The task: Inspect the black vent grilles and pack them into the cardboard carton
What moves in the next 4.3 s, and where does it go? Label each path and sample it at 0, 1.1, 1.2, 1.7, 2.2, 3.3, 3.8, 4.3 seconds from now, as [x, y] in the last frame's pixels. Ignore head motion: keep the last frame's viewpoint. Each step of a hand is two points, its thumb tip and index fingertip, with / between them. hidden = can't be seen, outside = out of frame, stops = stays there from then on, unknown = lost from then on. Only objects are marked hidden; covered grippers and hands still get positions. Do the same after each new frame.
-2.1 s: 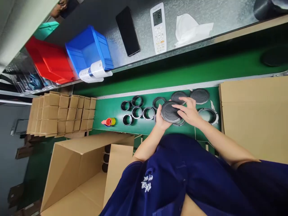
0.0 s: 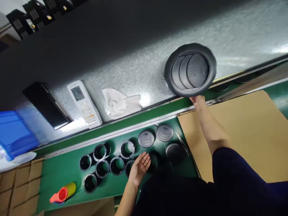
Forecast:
black round vent grille: hidden [154, 155] [153, 156] [156, 146] [158, 146] [168, 148] [150, 170] [129, 193]
left hand: [142, 156]/[145, 153] [126, 187]/[147, 180] [126, 187]/[145, 180] [133, 184]/[145, 176] [135, 184]/[141, 184] [168, 181]/[160, 160] unknown
right hand: [191, 88]/[195, 94] [153, 189]/[143, 180] [149, 207]/[142, 187] [151, 175]/[146, 163] [144, 169]/[143, 153] [162, 166]/[166, 148] unknown

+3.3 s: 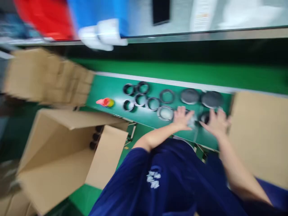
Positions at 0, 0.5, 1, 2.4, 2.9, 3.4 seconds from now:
black round vent grille: [189, 97] [189, 97] [189, 97] [189, 97] [185, 94] [145, 134]
black round vent grille: [188, 119] [140, 134] [97, 148] hidden hidden hidden

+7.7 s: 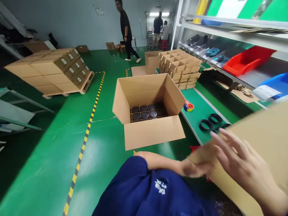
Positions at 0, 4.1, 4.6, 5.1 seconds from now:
cardboard divider grid: [179, 60] [147, 101] [149, 110] [150, 109]
left hand: [216, 168]/[215, 164] [126, 95]/[126, 97] [133, 112]/[130, 112] [153, 114]/[153, 113]

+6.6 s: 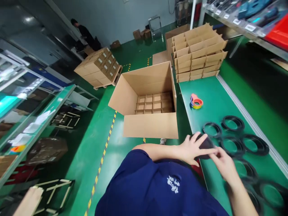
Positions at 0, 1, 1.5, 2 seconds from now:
black round vent grille: [205, 146] [141, 95] hidden hidden
left hand: [199, 165]/[215, 149] [144, 99]/[142, 97] unknown
right hand: [213, 155]/[218, 160] [168, 124]/[166, 119] [163, 116]/[164, 112] [243, 207]/[244, 207]

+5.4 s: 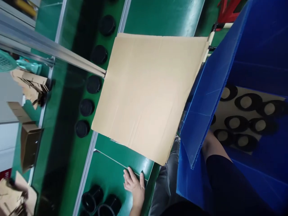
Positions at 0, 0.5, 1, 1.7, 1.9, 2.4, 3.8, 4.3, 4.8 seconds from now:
bunch of black plastic rings: hidden hidden [118, 177] [128, 162] [127, 164] [105, 183] [111, 178] [111, 178] hidden
left hand: [139, 172]/[127, 167] [146, 175]/[136, 166] outside [102, 188]/[99, 177] [109, 196]/[108, 184] [93, 215]/[90, 205] [148, 190]/[141, 174] [122, 196]/[110, 189] outside

